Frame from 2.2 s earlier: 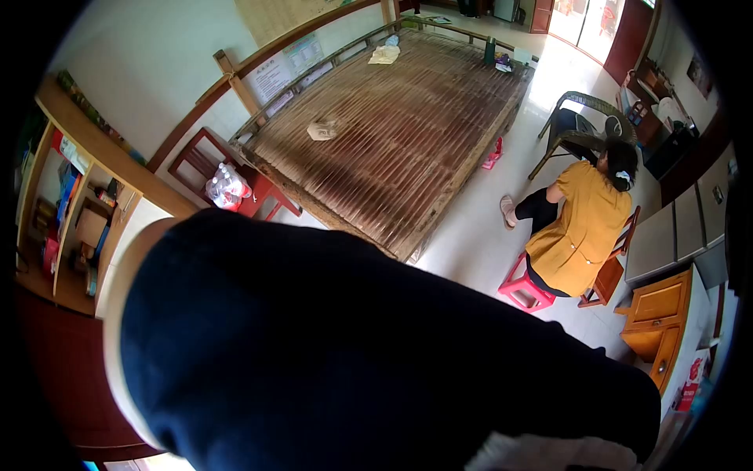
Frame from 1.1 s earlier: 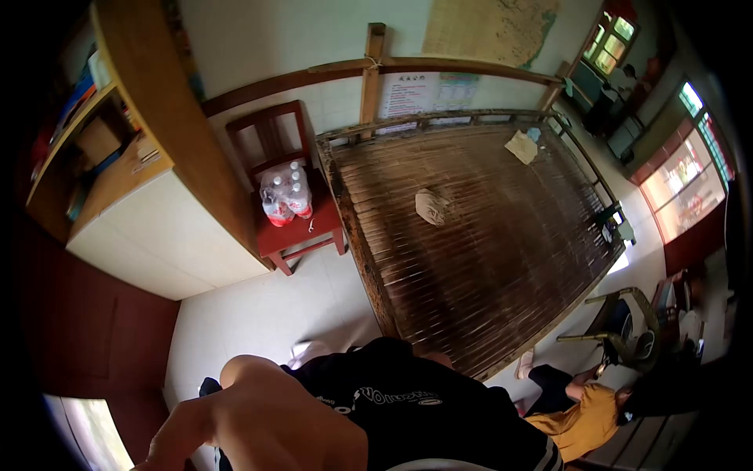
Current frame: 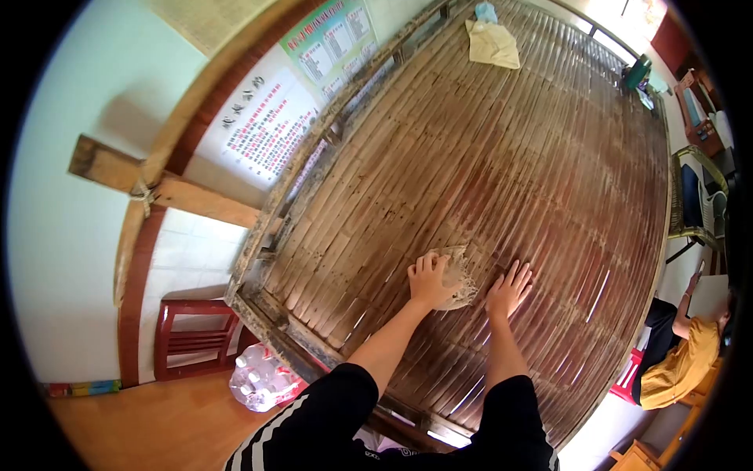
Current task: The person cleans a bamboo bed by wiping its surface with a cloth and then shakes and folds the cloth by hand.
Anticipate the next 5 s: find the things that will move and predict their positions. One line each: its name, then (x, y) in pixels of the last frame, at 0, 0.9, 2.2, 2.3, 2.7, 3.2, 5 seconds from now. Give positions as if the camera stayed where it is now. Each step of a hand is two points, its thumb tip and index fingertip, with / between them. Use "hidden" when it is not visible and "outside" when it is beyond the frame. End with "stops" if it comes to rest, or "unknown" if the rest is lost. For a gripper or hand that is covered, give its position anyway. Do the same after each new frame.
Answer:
frayed beige rag: (453, 278) (397, 257) (421, 243) stops
left hand: (457, 280)/(448, 262) (388, 248)/(385, 248) (411, 233)/(404, 234) stops

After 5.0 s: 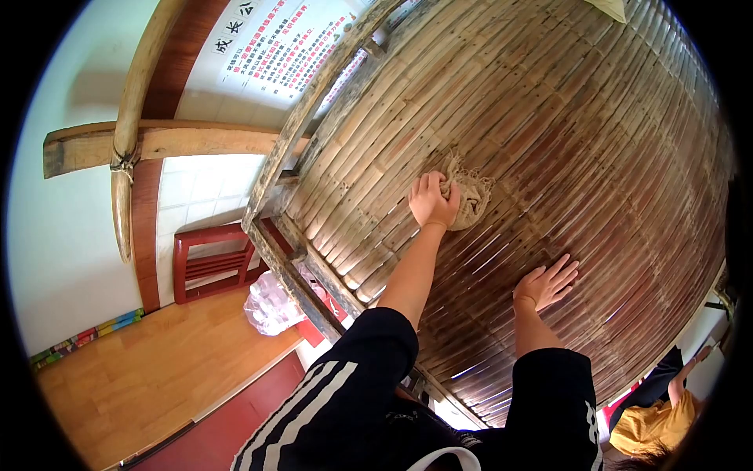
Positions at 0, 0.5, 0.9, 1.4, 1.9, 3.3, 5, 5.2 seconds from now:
frayed beige rag: (466, 198) (466, 197) (465, 197) (466, 197) (467, 197) (466, 198) (327, 240) (390, 152)
left hand: (452, 182)/(443, 180) (452, 182)/(443, 181) (452, 182)/(443, 180) (452, 181)/(443, 180) (452, 183)/(443, 181) (452, 182)/(443, 181) (323, 219)/(321, 224) (379, 137)/(363, 142)

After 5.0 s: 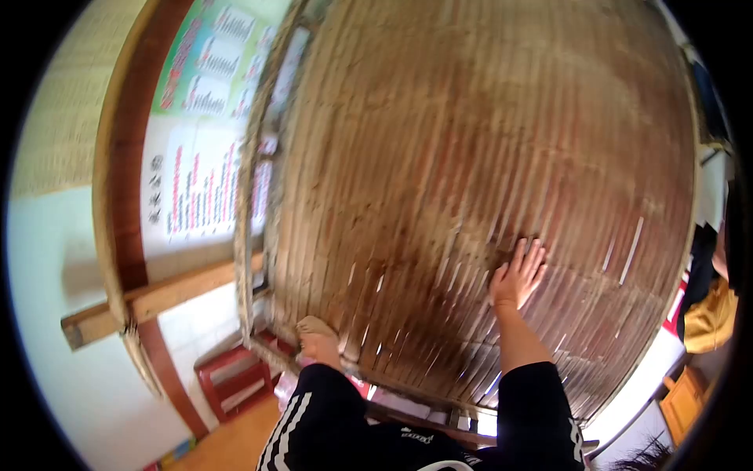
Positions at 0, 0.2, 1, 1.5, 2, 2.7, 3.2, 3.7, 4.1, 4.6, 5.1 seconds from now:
frayed beige rag: (315, 329) (322, 237) (316, 250) (318, 282) (350, 237) (358, 270) stops
left hand: (302, 313)/(305, 317) (304, 232)/(298, 240) (303, 248)/(296, 250) (314, 275)/(309, 279) (345, 233)/(335, 235) (346, 258)/(338, 266) stops

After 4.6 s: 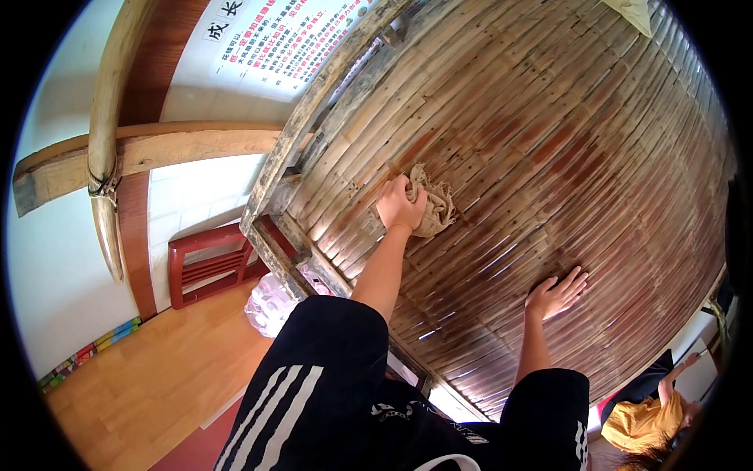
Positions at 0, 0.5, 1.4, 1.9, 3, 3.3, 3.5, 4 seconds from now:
left hand: (420, 186)/(409, 189) (420, 187)/(409, 191) (419, 187)/(408, 191) (419, 186)/(408, 190) (420, 186)/(408, 187) (421, 185)/(408, 186) (421, 184)/(408, 186) (425, 201)/(413, 198)

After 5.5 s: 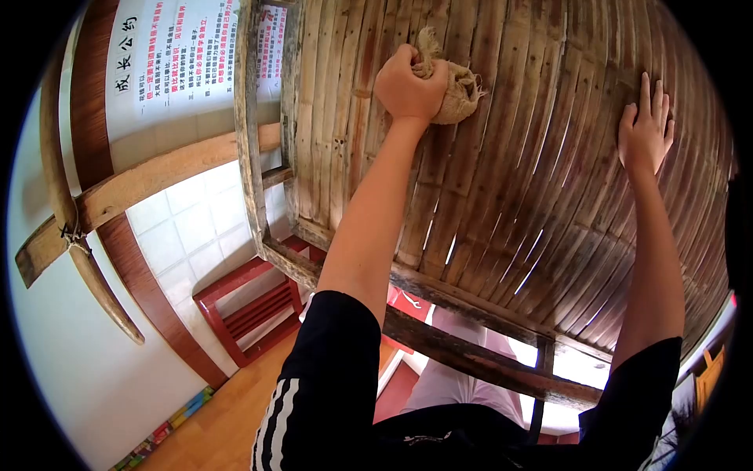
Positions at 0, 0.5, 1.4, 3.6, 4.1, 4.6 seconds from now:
frayed beige rag: (449, 88) (458, 36) outside hidden hidden outside
left hand: (434, 61)/(417, 64) (436, 12)/(421, 19) outside unknown

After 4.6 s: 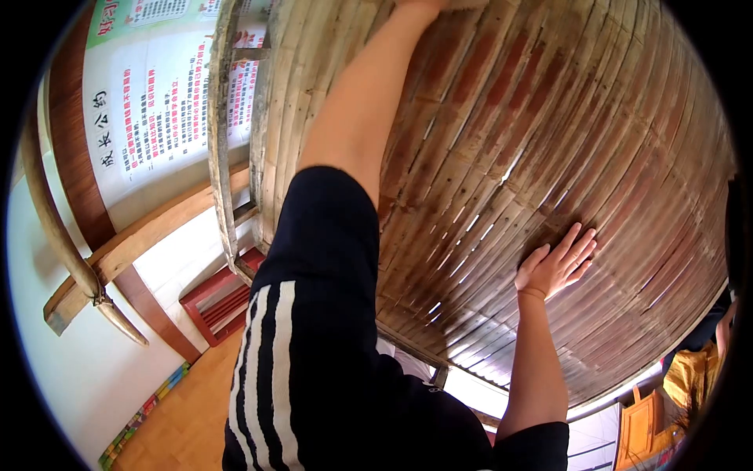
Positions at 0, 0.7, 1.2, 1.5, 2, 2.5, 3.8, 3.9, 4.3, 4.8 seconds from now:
frayed beige rag: (464, 4) (310, 226) (310, 210) (310, 211) (312, 214) (311, 213) (315, 219) stops
left hand: outside (293, 234)/(279, 230) (316, 194)/(307, 196) (316, 195)/(309, 195) (314, 189)/(309, 198) (318, 187)/(309, 197) (315, 189)/(315, 198) stops

